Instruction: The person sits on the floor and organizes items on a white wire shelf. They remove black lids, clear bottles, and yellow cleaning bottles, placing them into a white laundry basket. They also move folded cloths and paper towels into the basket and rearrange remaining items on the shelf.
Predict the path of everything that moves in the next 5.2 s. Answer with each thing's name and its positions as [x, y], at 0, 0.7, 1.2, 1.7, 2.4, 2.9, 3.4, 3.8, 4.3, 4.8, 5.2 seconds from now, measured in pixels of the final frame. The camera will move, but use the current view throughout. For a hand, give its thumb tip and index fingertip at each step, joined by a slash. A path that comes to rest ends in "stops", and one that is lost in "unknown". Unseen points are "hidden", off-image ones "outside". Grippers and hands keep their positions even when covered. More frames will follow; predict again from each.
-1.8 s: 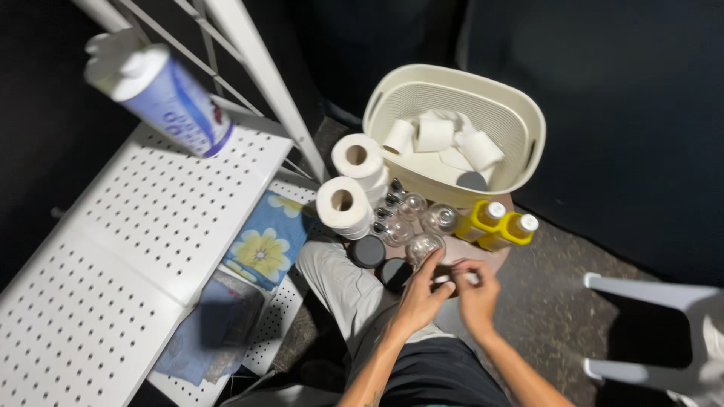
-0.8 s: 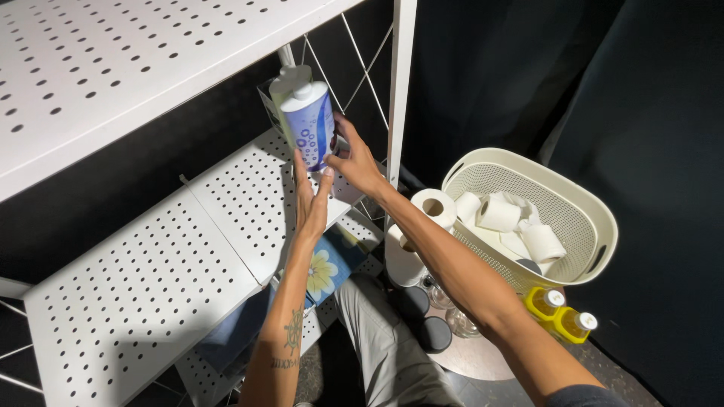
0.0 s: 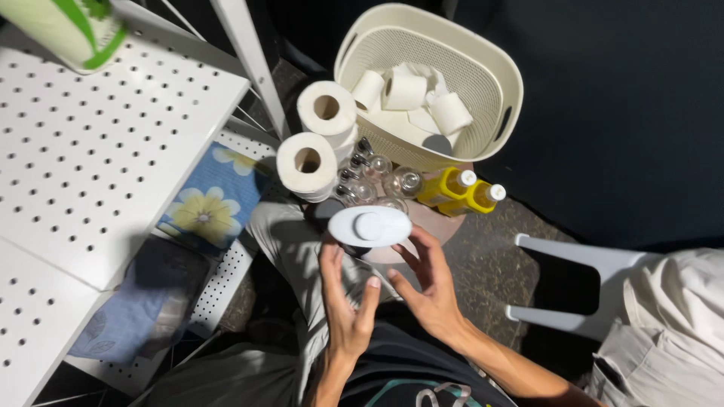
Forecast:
blue and white shampoo bottle: [368, 231] [450, 208] [444, 203] [454, 209] stops
green and white shampoo bottle: [70, 25] [70, 25] [70, 25] [70, 25] [70, 25] [60, 30] [290, 132] [463, 225] [460, 249] [446, 227] [446, 227]
left hand: [374, 286]/[336, 244] [442, 250]/[426, 214] [433, 252]/[420, 215] [330, 238]/[330, 205] [133, 128]/[36, 80] [135, 123]/[14, 84] [296, 255]/[229, 202] [418, 297]/[400, 248] [435, 288]/[424, 242] [439, 259]/[418, 222] [437, 266]/[418, 228]
right hand: [393, 279]/[407, 237] [439, 261]/[464, 236] [441, 245]/[462, 227] [331, 219]/[326, 219] [104, 82]/outside [154, 115]/[113, 44] [310, 167]/[314, 137] [440, 264]/[431, 227] [445, 268]/[467, 250] [440, 249]/[458, 238] [441, 246]/[457, 235]

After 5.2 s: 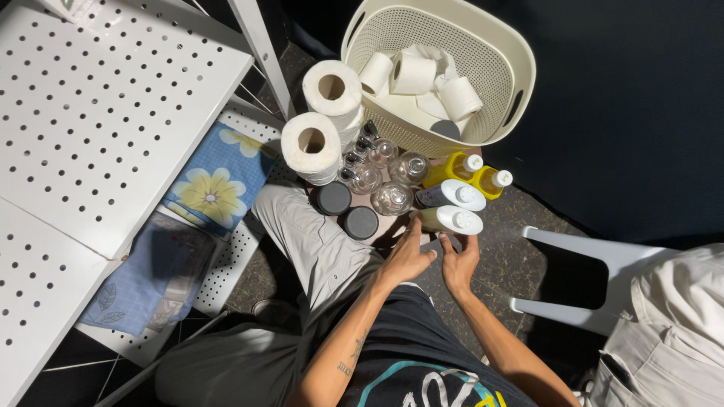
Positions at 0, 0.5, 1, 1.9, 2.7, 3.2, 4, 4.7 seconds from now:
tall silver-topped box with leaf print: [68, 8] [68, 8] [68, 8] outside [200, 155] [405, 254] [407, 241] [400, 238]
left hand: [437, 259]/[419, 220] [423, 279]/[418, 243] [261, 182]/[256, 145] [122, 63]/[36, 5] [225, 250]/[186, 209] [396, 297]/[379, 261] [392, 271]/[388, 246] [376, 280]/[379, 261]
right hand: [443, 239]/[460, 230] [440, 272]/[441, 263] [268, 173]/[263, 154] [78, 27]/outside [266, 209]/[270, 160] [417, 283]/[431, 265] [411, 264]/[418, 258] [381, 286]/[379, 263]

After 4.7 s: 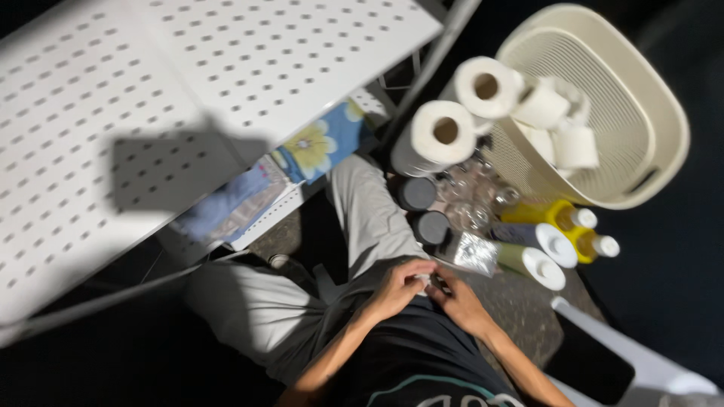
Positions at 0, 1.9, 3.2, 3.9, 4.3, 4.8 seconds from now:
folded blue cloth with dark leaf print: [221, 206] [288, 297] [594, 141] [561, 125] [579, 129] [579, 129]
left hand: [427, 284]/[436, 268] [231, 331]/[265, 298] [554, 215]/[545, 195] [555, 205]/[544, 165] [435, 237]/[443, 218] [229, 214]/[205, 205]
right hand: [428, 292]/[430, 270] [334, 291]/[318, 284] [666, 161]/[691, 101] [571, 135]/[570, 114] [487, 213]/[471, 178] [258, 197]/[250, 169]

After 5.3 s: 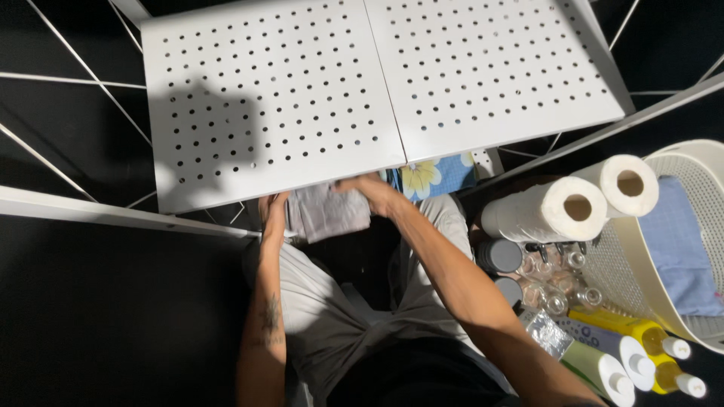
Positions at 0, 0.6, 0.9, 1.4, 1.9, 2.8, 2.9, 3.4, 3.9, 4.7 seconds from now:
folded grey leaf-patterned cloth: [328, 210] [441, 295] [605, 294] outside [677, 246] [677, 246] [677, 246] [677, 246] [677, 246] hidden
folded blue cloth with yellow sprig print: hidden [353, 184] [353, 184] [353, 184] [353, 184] [332, 197] [331, 196] [329, 218] [352, 259] outside
left hand: [292, 179]/[277, 174] [401, 317]/[384, 276] [582, 310]/[565, 267] [723, 283]/[669, 256] [685, 337]/[675, 301] [308, 186]/[298, 183] [303, 183]/[297, 186] [320, 228]/[294, 217] [330, 269]/[321, 253] outside/[692, 290]
right hand: [329, 194]/[337, 176] [491, 350]/[482, 315] [663, 350]/[655, 310] outside [715, 246]/[723, 210] [344, 192]/[349, 174] [340, 183]/[349, 167] [329, 195]/[350, 179] [382, 292]/[375, 255] outside

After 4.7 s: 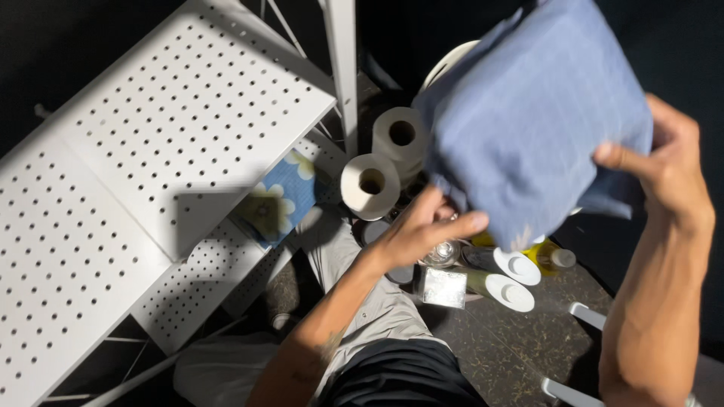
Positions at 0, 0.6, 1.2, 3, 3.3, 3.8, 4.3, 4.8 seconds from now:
folded blue cloth with yellow sprig print: [534, 119] [502, 132] [511, 133] [511, 133] [511, 133] hidden hidden hidden
folded blue cloth with yellow flowers: [275, 201] [275, 201] [275, 201] [290, 346] [372, 276] [555, 121] [505, 120] [524, 122]
left hand: [482, 230]/[457, 225] [485, 243]/[473, 187] [324, 268]/[320, 238] [286, 396]/[267, 343] [358, 347]/[348, 291] [495, 210]/[466, 151] [497, 195]/[455, 151] [379, 282]/[386, 251]
right hand: [592, 160]/[610, 132] [537, 137]/[543, 98] [323, 278]/[313, 263] [327, 356]/[305, 329] [417, 276]/[414, 206] [571, 87]/[603, 19] [522, 107]/[524, 75] [483, 186]/[475, 165]

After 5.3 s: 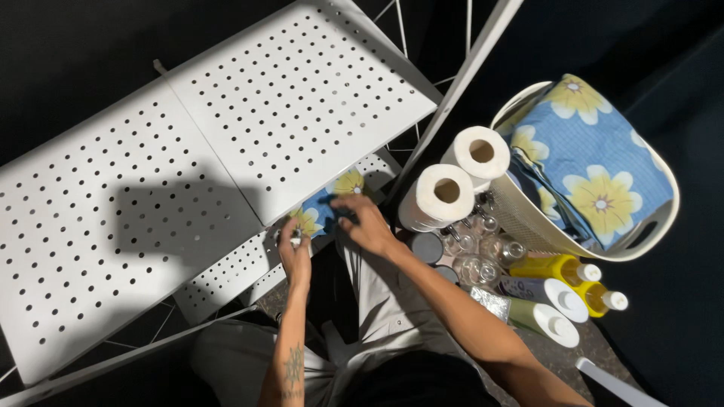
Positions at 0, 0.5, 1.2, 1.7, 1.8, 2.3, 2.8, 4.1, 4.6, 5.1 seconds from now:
folded blue cloth with yellow flowers: [326, 207] [321, 219] [306, 295] [458, 268] [523, 230] [649, 146] [569, 155] [569, 155] [569, 155] hidden
white toilet paper roll: [443, 193] [443, 193] [443, 193] [443, 193] [443, 193] [443, 193] [443, 193] [329, 264] [17, 212] outside
left hand: [311, 238]/[299, 224] [296, 198]/[289, 220] [303, 324]/[308, 306] [441, 368]/[453, 363] [508, 331]/[510, 328] [621, 236]/[601, 225] [549, 285]/[554, 241] [345, 318]/[295, 284] [97, 260]/outside [43, 245]/outside
right hand: [340, 225]/[332, 207] [329, 194]/[340, 175] [322, 283]/[326, 252] [528, 295]/[537, 209] [613, 268]/[627, 184] [720, 152]/outside [658, 172]/[671, 135] [353, 284]/[367, 239] [89, 249]/[80, 194] [35, 254]/outside

